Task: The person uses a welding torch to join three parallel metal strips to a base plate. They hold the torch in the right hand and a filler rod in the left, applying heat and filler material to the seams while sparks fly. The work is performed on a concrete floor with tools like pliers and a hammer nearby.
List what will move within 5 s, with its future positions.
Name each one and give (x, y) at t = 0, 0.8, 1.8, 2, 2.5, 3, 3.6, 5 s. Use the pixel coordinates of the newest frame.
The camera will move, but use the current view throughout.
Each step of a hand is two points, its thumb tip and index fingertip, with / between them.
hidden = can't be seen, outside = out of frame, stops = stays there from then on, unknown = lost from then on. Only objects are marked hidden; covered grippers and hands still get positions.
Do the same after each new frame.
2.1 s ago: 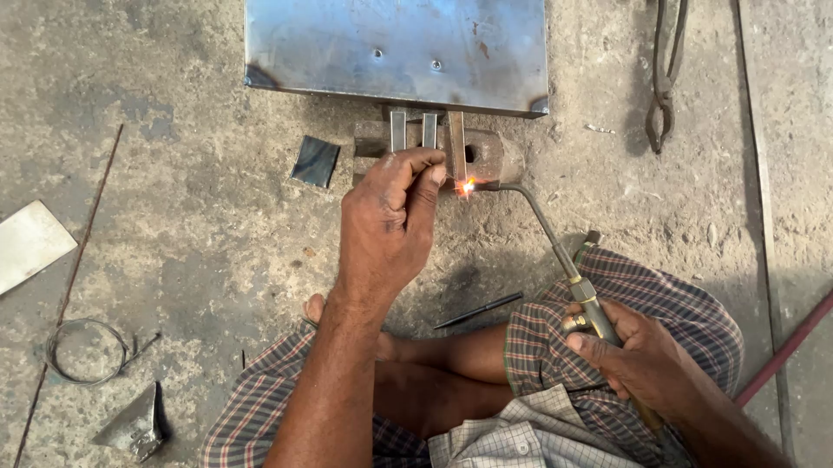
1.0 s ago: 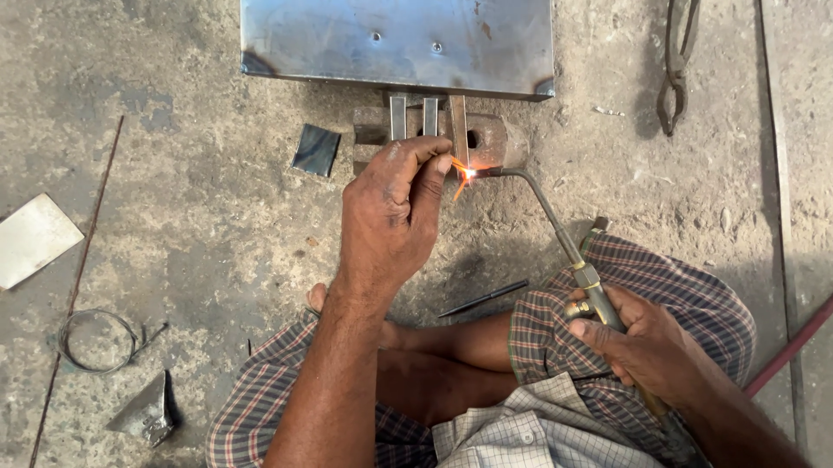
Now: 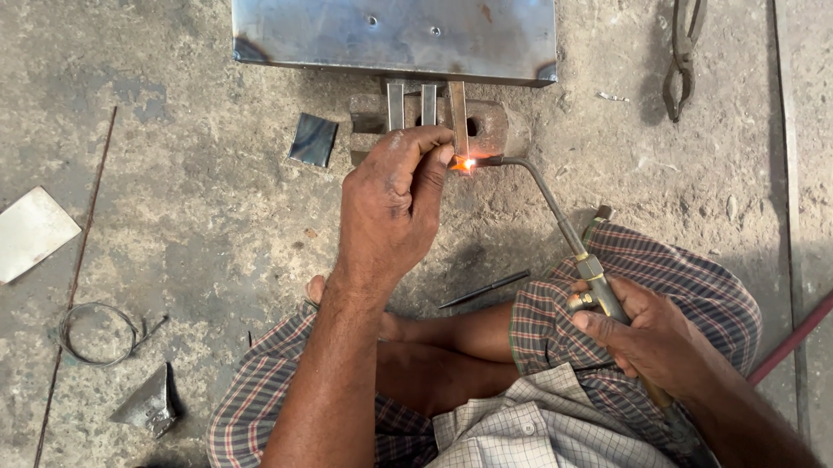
thin filler rod: (459, 157) (459, 156) hidden hidden hidden hidden (463, 153) (474, 199)
left hand: (449, 156)/(449, 139) (450, 156)/(450, 141) (459, 154)/(456, 136) (458, 155)/(457, 138) (460, 153)/(457, 133) (456, 151)/(457, 137) (448, 145)/(446, 131) (457, 230)/(453, 219)
right hand: (572, 314)/(595, 325) (571, 314)/(588, 320) (569, 313)/(591, 321) (567, 314)/(583, 316) (568, 313)/(579, 311) (571, 314)/(578, 307) (571, 315)/(581, 308) (574, 312)/(571, 302)

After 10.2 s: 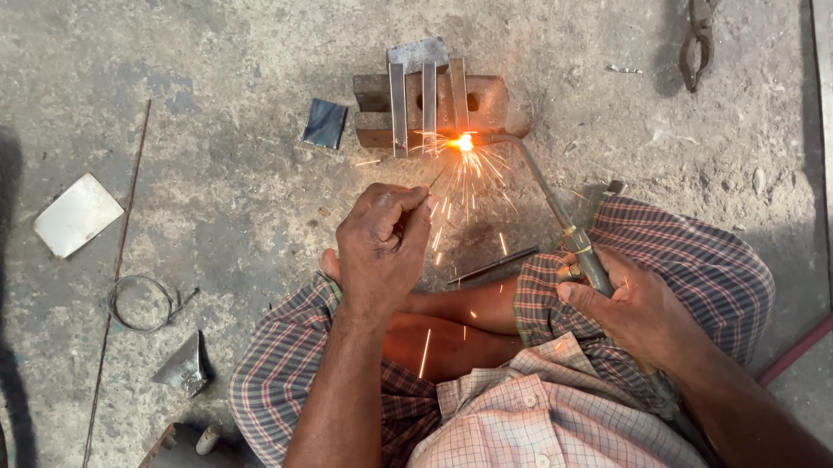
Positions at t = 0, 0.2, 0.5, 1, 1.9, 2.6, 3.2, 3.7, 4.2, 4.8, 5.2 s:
gas welding torch: (577, 241) (577, 238) (576, 239) (574, 238) (572, 240) (571, 239) (612, 234) (612, 236) (614, 236) (616, 236) (621, 229)
thin filler rod: (439, 175) (440, 174) (437, 177) (439, 176) (439, 173) (440, 169) (445, 160) (442, 117) (455, 119) (450, 118) (484, 123)
left hand: (428, 204)/(428, 196) (426, 205)/(427, 195) (428, 202)/(427, 194) (427, 204)/(428, 194) (427, 203)/(426, 192) (426, 201)/(427, 190) (421, 180)/(422, 171) (408, 120)/(408, 113) (420, 120)/(419, 113) (416, 123)/(413, 117) (468, 137)/(469, 123)
right hand: (556, 288)/(572, 284) (558, 287)/(576, 283) (558, 288)/(576, 280) (556, 287)/(573, 274) (553, 289)/(574, 275) (552, 288)/(574, 268) (592, 280)/(600, 268) (597, 281)/(599, 270) (598, 282)/(604, 270) (605, 285)/(613, 271) (594, 277)/(617, 274)

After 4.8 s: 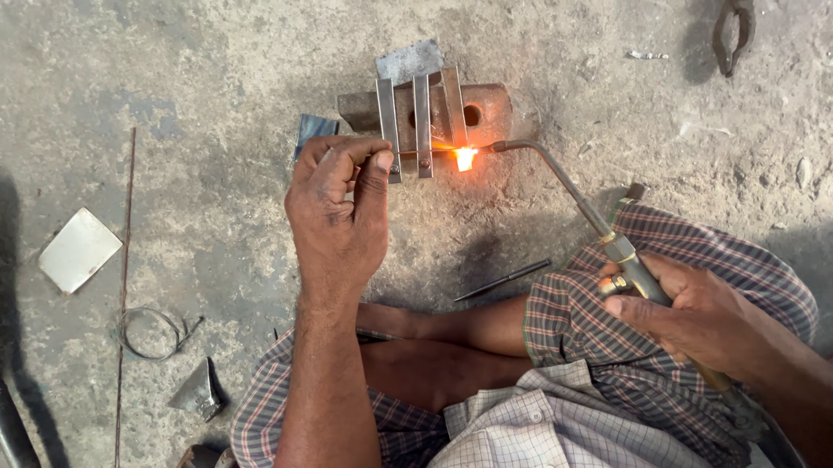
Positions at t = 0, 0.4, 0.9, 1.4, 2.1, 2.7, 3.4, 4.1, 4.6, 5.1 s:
thin filler rod: (422, 151) (458, 152) (447, 150) (438, 149) (429, 149) (431, 154) (435, 150) (435, 150) (436, 151) (427, 151)
left hand: (387, 159)/(385, 153) (443, 167)/(442, 154) (430, 165)/(431, 152) (406, 160)/(406, 149) (397, 157)/(396, 147) (401, 159)/(401, 150) stops
right hand: (609, 302)/(619, 284) (596, 294)/(624, 287) (615, 292)/(621, 275) (603, 301)/(616, 288) (594, 294)/(613, 289) (602, 302)/(611, 284) (594, 302)/(608, 288) (594, 300)/(607, 285) (596, 298)/(608, 286) (605, 297)/(625, 290)

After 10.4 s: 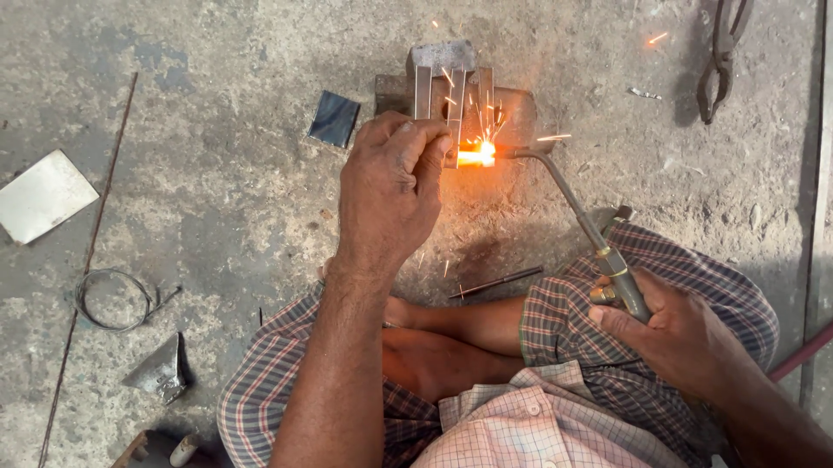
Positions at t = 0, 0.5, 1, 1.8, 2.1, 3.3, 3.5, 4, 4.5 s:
right hand: (591, 312)/(619, 313) (590, 307)/(611, 311) (589, 307)/(610, 303) (598, 319)/(612, 318) (579, 316)/(596, 318) (578, 314)/(601, 309) (577, 314)/(602, 317) (576, 314)/(597, 303) (575, 315)/(599, 315)

